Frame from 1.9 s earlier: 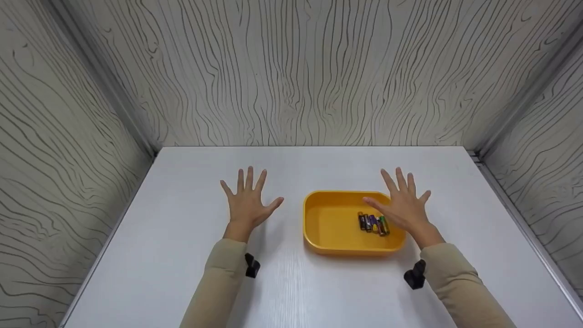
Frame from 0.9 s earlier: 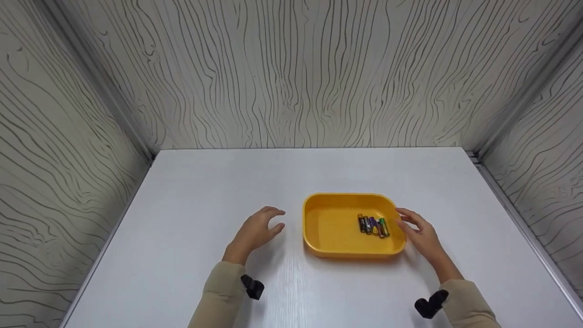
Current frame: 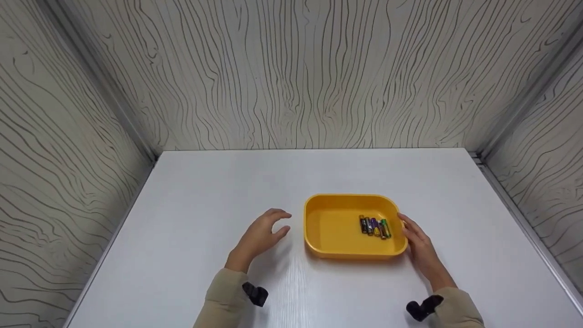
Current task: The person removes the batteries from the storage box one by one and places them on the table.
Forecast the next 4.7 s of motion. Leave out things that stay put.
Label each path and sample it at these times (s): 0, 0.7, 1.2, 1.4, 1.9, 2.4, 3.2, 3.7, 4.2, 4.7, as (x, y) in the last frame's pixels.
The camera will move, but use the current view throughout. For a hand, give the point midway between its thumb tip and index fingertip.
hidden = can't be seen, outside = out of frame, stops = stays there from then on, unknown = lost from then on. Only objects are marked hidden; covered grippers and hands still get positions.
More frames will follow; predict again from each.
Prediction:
yellow plastic storage box: (355, 226) (355, 226) (345, 227) (345, 227) (344, 227) (343, 227) (344, 228) (344, 228) hidden hidden
black and orange battery: (363, 224) (363, 224) (363, 224) (363, 224) (363, 224) (338, 218) (338, 220) (336, 218) (326, 215) (318, 218)
left hand: (297, 230) (321, 230) (336, 234) (341, 234) (344, 232) (345, 233) (347, 235) (345, 234) (333, 226) (322, 226)
right hand: (405, 227) (402, 228) (393, 228) (393, 228) (393, 231) stops

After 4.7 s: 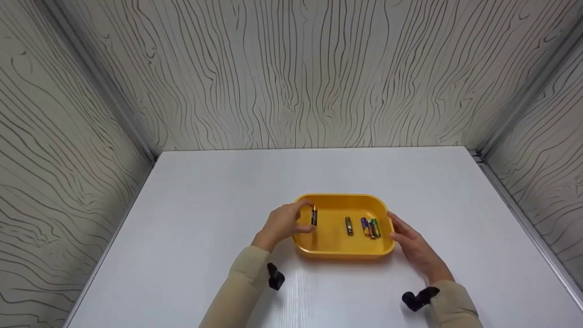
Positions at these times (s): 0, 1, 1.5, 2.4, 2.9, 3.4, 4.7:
black and orange battery: (314, 216) (285, 216) (281, 220) (281, 226) stops
left hand: (321, 225) (294, 225) (291, 229) (290, 237) (290, 236) (290, 236) (308, 220)

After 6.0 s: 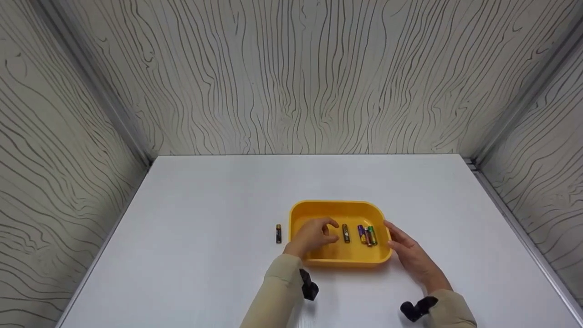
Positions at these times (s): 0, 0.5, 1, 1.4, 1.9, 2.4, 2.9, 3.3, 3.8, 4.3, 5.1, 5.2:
dark green and gray battery: (346, 233) (346, 233) (346, 233) (345, 232) (345, 232) (343, 222) (340, 219) (330, 216) (311, 218) (295, 220) (279, 225) (278, 226)
left hand: (346, 241) (350, 240) (353, 241) (353, 242) (353, 241) (352, 232) (349, 228) (339, 225) (320, 227) (305, 229) (289, 235) (288, 236)

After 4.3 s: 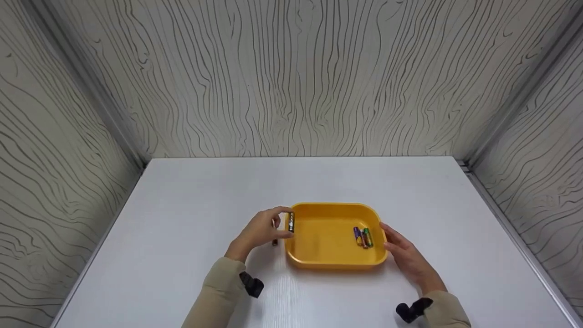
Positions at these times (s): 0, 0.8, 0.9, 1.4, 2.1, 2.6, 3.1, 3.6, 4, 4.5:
dark green and gray battery: (291, 222) (275, 228) (275, 229) (270, 234) (269, 236) (269, 235) (269, 235) (265, 236) stops
left hand: (301, 231) (285, 237) (285, 238) (280, 243) stops

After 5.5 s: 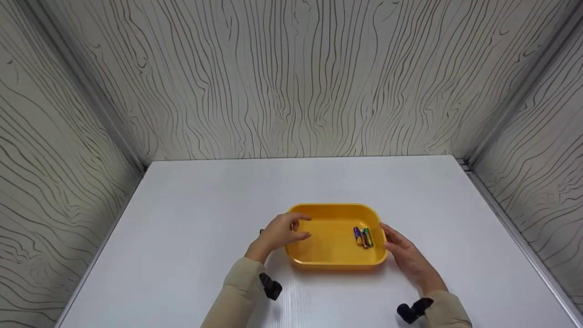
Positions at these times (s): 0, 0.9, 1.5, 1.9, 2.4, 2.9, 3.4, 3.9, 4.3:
left hand: (318, 236) (357, 244) (359, 247) (362, 248) (364, 248) (365, 249) (366, 250) (367, 242) (367, 236)

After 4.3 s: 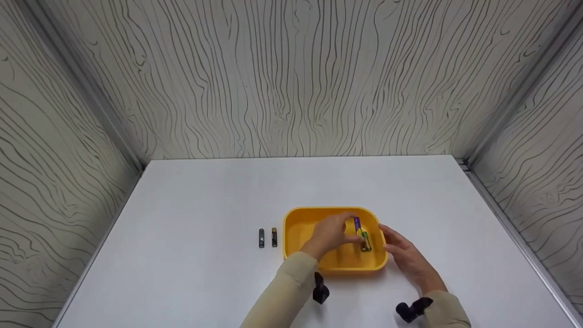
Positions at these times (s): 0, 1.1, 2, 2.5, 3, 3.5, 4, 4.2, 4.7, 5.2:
purple and yellow battery: (358, 227) (325, 222) (292, 225) (278, 226) (268, 229) (258, 235) stops
left hand: (367, 236) (336, 231) (303, 234) (289, 235) (277, 238) (269, 244) (265, 247) stops

